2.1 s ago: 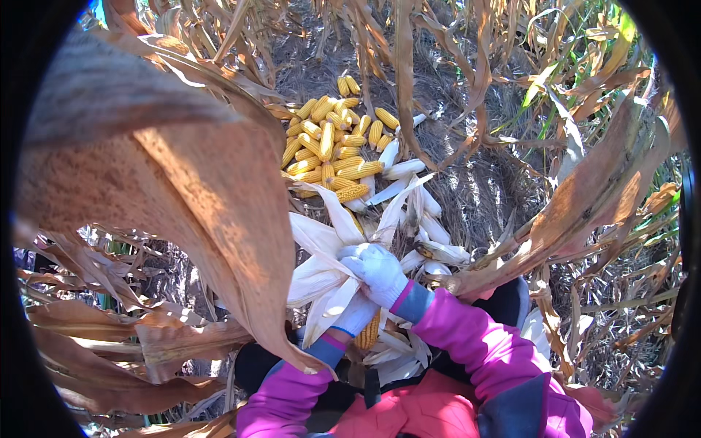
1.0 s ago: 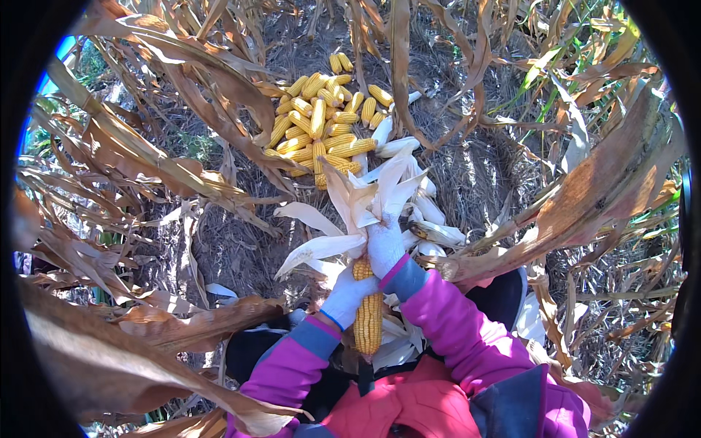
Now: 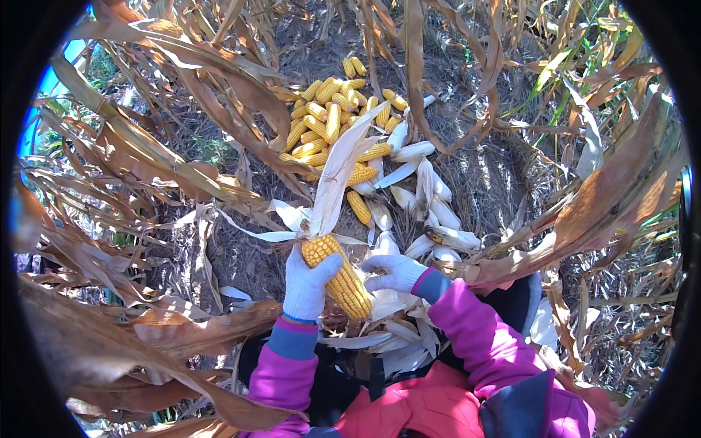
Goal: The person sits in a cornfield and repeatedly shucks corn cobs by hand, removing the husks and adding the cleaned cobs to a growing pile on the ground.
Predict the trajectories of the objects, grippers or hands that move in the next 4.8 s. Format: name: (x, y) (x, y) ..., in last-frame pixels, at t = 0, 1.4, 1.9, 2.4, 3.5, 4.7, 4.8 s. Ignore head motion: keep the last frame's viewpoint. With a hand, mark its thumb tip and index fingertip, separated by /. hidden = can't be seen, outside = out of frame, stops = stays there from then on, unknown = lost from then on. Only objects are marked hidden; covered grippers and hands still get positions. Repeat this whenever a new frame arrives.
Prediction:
yellow corn cob: (337, 276) (397, 297) (342, 249) (375, 274) hidden hidden hidden
ear of corn with pinkish husk: (425, 183) (425, 183) (425, 183) (425, 183) (431, 183) (384, 260) (390, 266)
pale corn husks: (334, 186) (420, 194) hidden hidden hidden hidden hidden
left hand: (337, 259)/(325, 238) (389, 274)/(402, 278) (309, 240)/(328, 234) (301, 235)/(313, 232) (347, 257)/(359, 261) (393, 276)/(366, 254) (405, 284)/(375, 261)
right hand: (370, 289)/(365, 266) (417, 183)/(405, 189) (375, 277)/(372, 249) (361, 260)/(364, 258) (416, 206)/(437, 201) (392, 229)/(384, 211) (388, 225)/(382, 216)

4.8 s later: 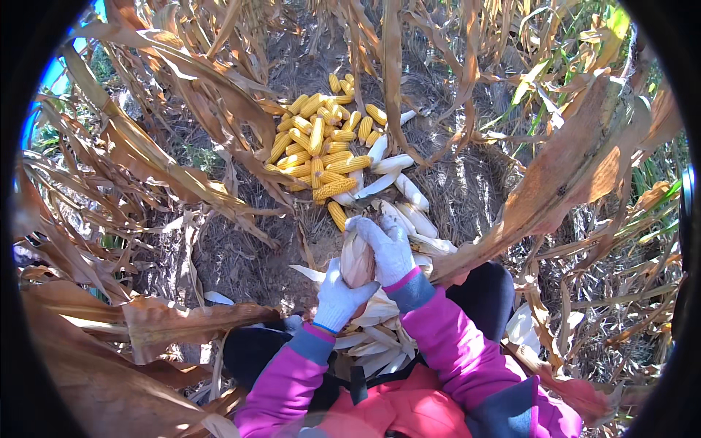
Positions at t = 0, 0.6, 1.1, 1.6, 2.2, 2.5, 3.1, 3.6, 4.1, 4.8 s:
ear of corn with pinkish husk: (357, 261) (364, 299) (306, 301) (328, 288) (351, 275) (349, 289) (351, 299) (338, 294) (363, 301) (401, 266)
left hand: (377, 284)/(349, 263) (365, 287)/(356, 277) (265, 257)/(275, 253) (288, 273)/(313, 260) (319, 265)/(319, 257) (310, 253)/(321, 246) (312, 258)/(320, 261) (302, 275)/(314, 274) (315, 253)/(324, 256) (356, 322)/(351, 316)
right hand: (358, 226)/(354, 218) (374, 218)/(370, 227) (361, 278)/(358, 283) (337, 310)/(340, 293) (339, 314)/(358, 283) (346, 324)/(358, 290) (352, 332)/(337, 293) (343, 325)/(342, 280) (350, 308)/(339, 295) (402, 236)/(394, 234)

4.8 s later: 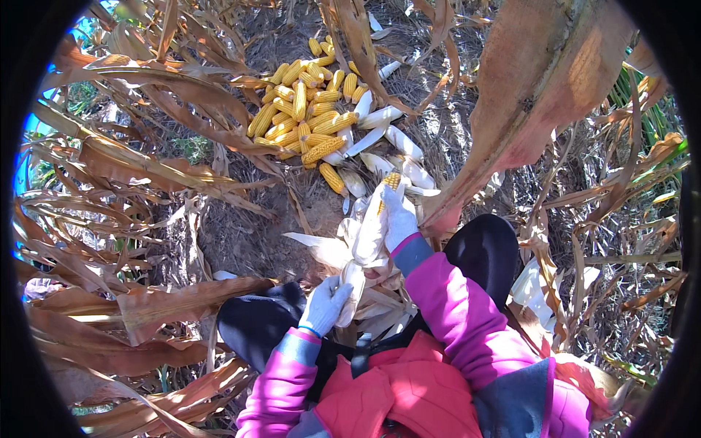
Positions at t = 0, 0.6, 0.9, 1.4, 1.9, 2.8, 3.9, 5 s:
ear of corn with pinkish husk: (376, 222) (354, 237) (359, 242) (331, 239) (271, 236) (313, 232) (265, 220) (296, 228)
left hand: (346, 284)/(344, 278) (375, 267)/(355, 249) (378, 269)/(364, 253) (345, 231)/(335, 223) (242, 217)/(255, 211) (323, 224)/(302, 209) (234, 206)/(240, 200) (314, 222)/(296, 200)
right hand: (386, 190)/(379, 189) (354, 201)/(344, 199) (355, 196)/(345, 203) (365, 182)/(357, 191) (352, 233)/(357, 237) (326, 277)/(333, 238) (337, 284)/(337, 261) (289, 212)/(289, 199)

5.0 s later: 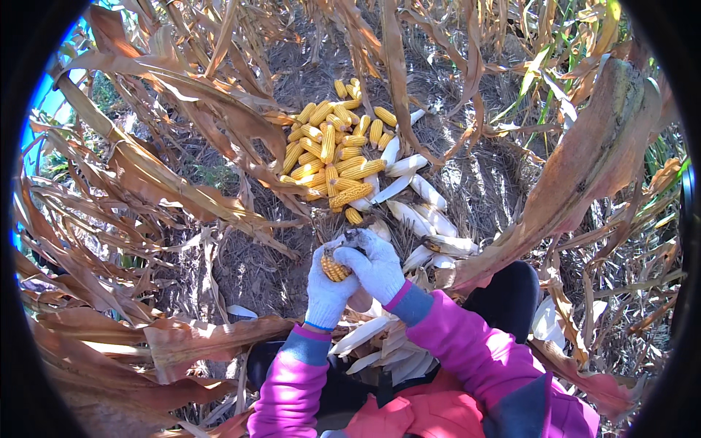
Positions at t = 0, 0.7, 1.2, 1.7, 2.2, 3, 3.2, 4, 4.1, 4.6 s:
ear of corn with pinkish husk: (342, 274) (316, 265) (331, 266) (344, 255) (344, 253) (365, 256) (375, 281) (310, 85) stops
left hand: (358, 268)/(340, 246) (295, 244)/(300, 242) (288, 240)/(312, 234) (309, 246)/(311, 250) (349, 258)/(337, 251) (366, 279)/(348, 263) (345, 263)/(337, 249) (363, 265)/(366, 245) (368, 260)/(373, 243) (370, 249)/(377, 239)
right hand: (339, 258)/(338, 244) (358, 230)/(356, 238) (343, 314)/(346, 287) (349, 296)/(361, 276) (347, 295)/(352, 282) (365, 267)/(358, 271) (367, 282)/(365, 285) (357, 205)/(359, 184) (354, 206)/(356, 180) (358, 210)/(356, 187)

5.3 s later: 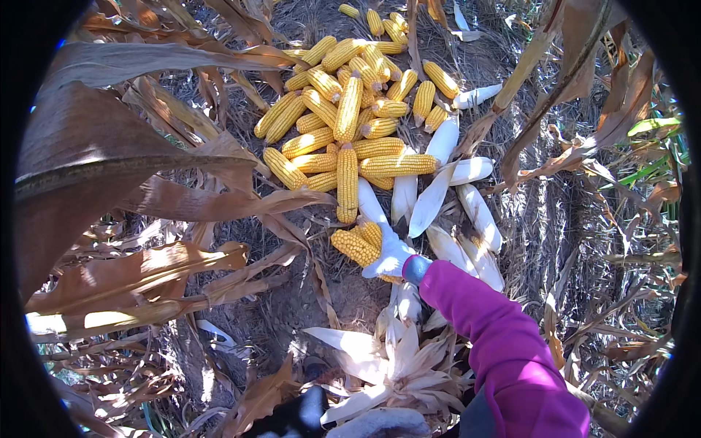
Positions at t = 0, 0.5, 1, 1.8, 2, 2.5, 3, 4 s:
pair of yellow corn cobs: (359, 245) (319, 15) hidden hidden hidden hidden hidden hidden
ear of corn with white husk: (370, 205) (370, 205) (369, 215) (376, 395) outside (410, 437) outside (376, 422)
left hand: outside/(419, 425) outside/(420, 437) outside/(416, 434) (345, 418)/(361, 400) (369, 421)/(380, 413) (425, 428)/(395, 392) (405, 433)/(410, 399) (326, 418)/(359, 382)
right hand: (368, 270)/(379, 227) (347, 103)/(352, 108) (364, 229)/(385, 221) (379, 383)/(366, 366) (409, 406)/(386, 392) (398, 433)/(407, 394) (413, 423)/(414, 413) outside/(374, 425)

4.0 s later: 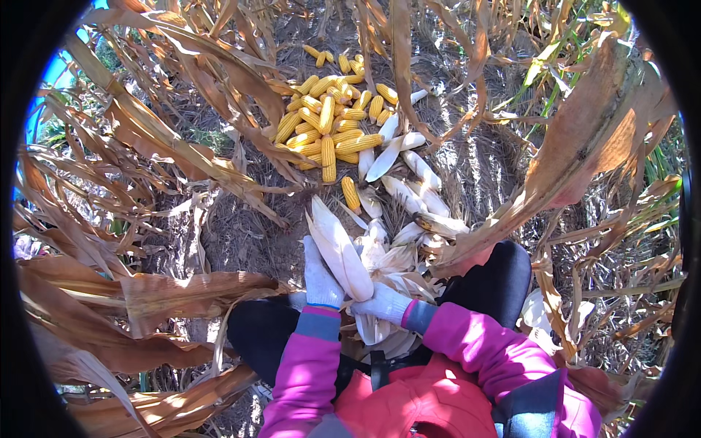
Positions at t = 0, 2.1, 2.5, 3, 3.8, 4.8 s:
ear of corn with white husk: (340, 250) (371, 267) (368, 273) (301, 234) (367, 264) (338, 239)
left hand: (304, 242)/(329, 232) (373, 265)/(366, 255) (323, 249)/(362, 235) (257, 212)/(273, 210) (345, 236)/(359, 236) (310, 208)/(316, 210)
right hand: (351, 310)/(348, 298) (364, 233)/(366, 230) (364, 241)/(357, 242) (356, 284)/(353, 285) (364, 220)/(365, 214) (357, 225)/(347, 216)

